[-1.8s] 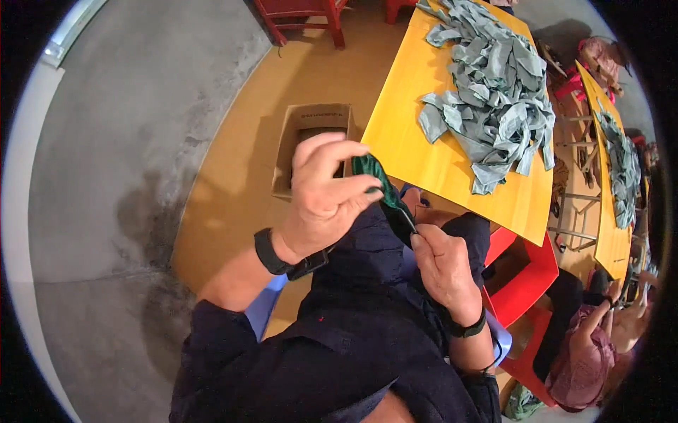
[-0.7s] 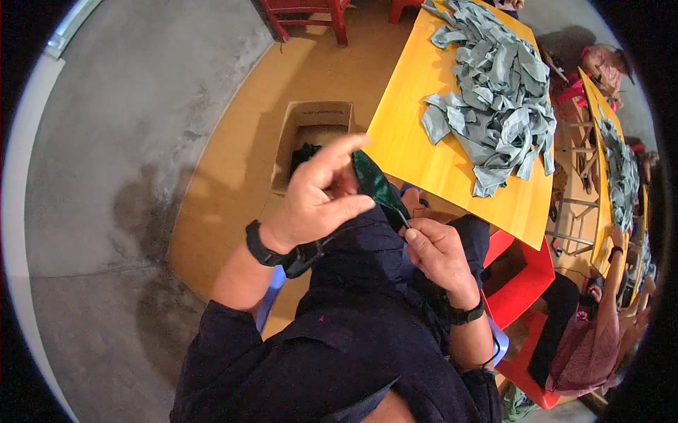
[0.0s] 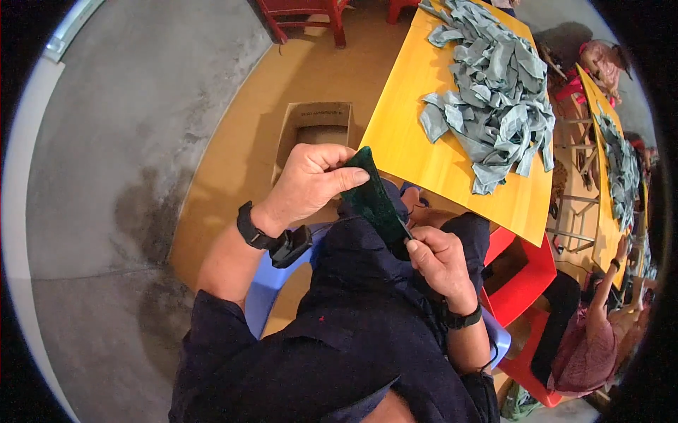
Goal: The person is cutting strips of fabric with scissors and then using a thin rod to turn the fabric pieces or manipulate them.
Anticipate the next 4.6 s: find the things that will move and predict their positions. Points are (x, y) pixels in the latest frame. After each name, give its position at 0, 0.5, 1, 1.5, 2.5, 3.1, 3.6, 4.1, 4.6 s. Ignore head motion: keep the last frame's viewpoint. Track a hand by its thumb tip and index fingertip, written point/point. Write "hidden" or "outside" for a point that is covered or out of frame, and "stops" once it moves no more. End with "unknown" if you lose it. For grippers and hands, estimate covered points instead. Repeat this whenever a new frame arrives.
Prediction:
thin black rod: (405, 228) (402, 232) (404, 235) (402, 214) (393, 159) (412, 167) (435, 172) (509, 156) (534, 150)
green velvet fabric strip: (375, 199) (372, 204) (378, 207) (362, 173) (336, 178) (289, 125) (321, 159) hidden hidden
grey-backed green velvet fabric strip: hidden hidden hidden hidden hidden hidden hidden (501, 154) (509, 166)
left hand: (365, 178)/(365, 177) (357, 169)/(366, 164) (371, 179)/(377, 178) (330, 130)/(330, 147) (282, 128)/(290, 127) (254, 100)/(263, 106) (310, 180)/(308, 175) (358, 168)/(362, 166) (411, 184)/(415, 180)
right hand: (411, 242)/(408, 247) (406, 245)/(405, 246) (407, 247)/(401, 251) (414, 239)/(420, 236) (388, 210)/(402, 204) (398, 194)/(403, 198) (425, 199)/(426, 206) (492, 165)/(498, 179) (519, 152)/(514, 162)

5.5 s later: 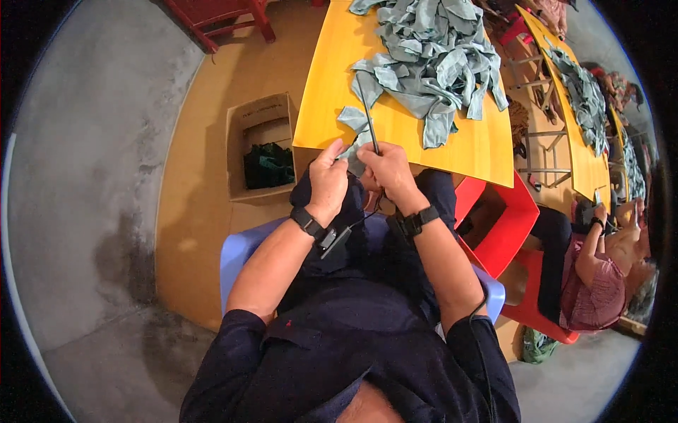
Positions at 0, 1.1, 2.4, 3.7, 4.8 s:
thin black rod: (372, 130) (367, 138) (360, 138) (349, 147) (345, 134)
left hand: (346, 159)/(345, 143) (347, 163)/(348, 149) (346, 161)/(353, 156) (344, 165)/(347, 166) (341, 151)/(342, 152)
right hand: (360, 149)/(361, 157) (362, 157)/(365, 157) (357, 160)/(360, 158) (354, 171)/(357, 168) (349, 153)/(357, 154)

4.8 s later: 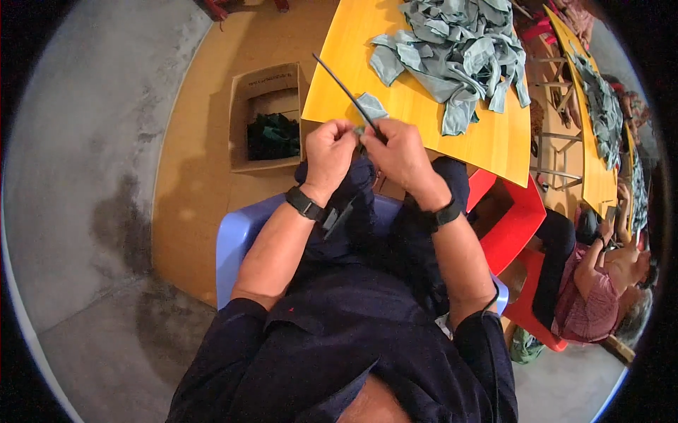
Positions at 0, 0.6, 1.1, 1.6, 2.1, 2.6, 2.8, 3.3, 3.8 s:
thin black rod: (360, 110) (382, 109) (392, 166) (390, 168) (376, 178) (367, 199) (364, 205) stops
grey-backed green velvet fabric strip: (370, 111) (383, 94) (385, 99) (385, 100) (388, 100) (382, 105) (378, 105) stops
left hand: (354, 128)/(355, 130) (363, 123)/(363, 124) (364, 121)/(364, 121) (368, 122)/(367, 124) (373, 124)/(379, 132) (371, 144)/(377, 148) (368, 145)/(374, 148) (362, 144)/(372, 150) (366, 140)/(375, 150)
right hand: (364, 132)/(372, 133) (376, 121)/(384, 128) (402, 183)/(403, 184) (396, 183)/(395, 187) (374, 192)/(372, 203) (368, 202)/(369, 212) (392, 152)/(383, 170) (371, 146)/(368, 151) (377, 146)/(376, 149)

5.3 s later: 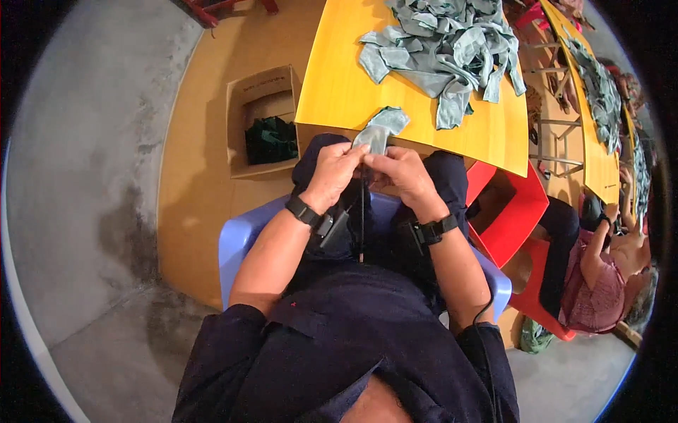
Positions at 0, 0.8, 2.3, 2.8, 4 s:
thin black rod: (362, 209) (366, 214) (364, 215) (359, 209) (382, 169)
grey-backed green velvet fabric strip: (379, 131) (382, 136) (385, 151) (370, 145) (371, 89)
left hand: (364, 147)/(372, 154) (371, 165)/(376, 177) (367, 166)/(379, 177) (357, 156)/(364, 178) (367, 116)/(371, 132)
right hand: (371, 156)/(370, 166) (372, 155)/(369, 161) (380, 165)/(376, 163) (374, 162)/(367, 164) (384, 167)/(382, 180)

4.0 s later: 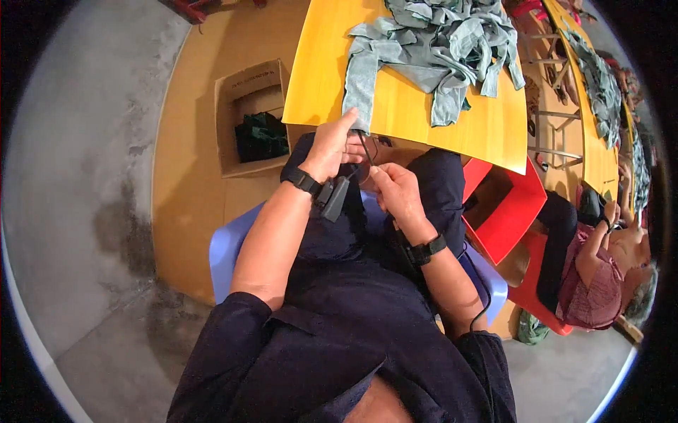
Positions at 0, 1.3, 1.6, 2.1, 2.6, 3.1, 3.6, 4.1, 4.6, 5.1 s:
thin black rod: (373, 169) (373, 171) (373, 178) (359, 189) (364, 215) stops
grey-backed green velvet fabric strip: (360, 85) (363, 87) (362, 94) (355, 111) (357, 130) (367, 133) (373, 130) (371, 137) (381, 136) (380, 153)
left hand: (357, 113)/(361, 130) (364, 115)/(370, 128) (369, 130)/(373, 140) (359, 141)/(365, 152) (366, 162)/(368, 174) (370, 171)/(374, 181) (358, 150)/(365, 161) (364, 153)/(368, 154) (364, 156)/(369, 160) (367, 169)/(372, 174)
right hand: (375, 167)/(373, 181) (373, 174)/(368, 185) (374, 180)/(369, 192) (359, 188)/(356, 200) (386, 150)/(377, 169) (364, 155)/(361, 159) (359, 156)/(360, 154) (375, 132)/(366, 135) (377, 146)/(375, 135) (371, 161)/(370, 156)

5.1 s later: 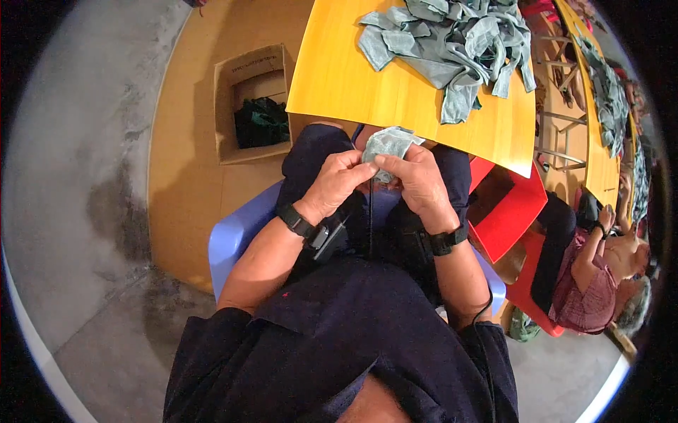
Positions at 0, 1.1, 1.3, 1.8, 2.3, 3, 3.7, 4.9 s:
thin black rod: (371, 211) (374, 214) (375, 213) (370, 211) (367, 213) (376, 174) (389, 179) (361, 256)
grey-backed green velvet fabric strip: (388, 148) (385, 143) (389, 146) (386, 148) (379, 163) (362, 119) (373, 126) (311, 230)
left hand: (374, 164)/(379, 169) (380, 172)/(384, 178) (380, 168)/(384, 171) (380, 145)/(384, 150) (373, 168)/(377, 173) (363, 120)/(376, 120) (352, 173)/(346, 125) (231, 229)/(239, 156)
right hand: (379, 156)/(378, 151) (383, 163)/(381, 161) (384, 163)/(381, 161) (377, 166)/(375, 173) (386, 167)/(384, 184) (382, 207)/(384, 220) (401, 199)/(398, 239) (380, 256)/(362, 284)

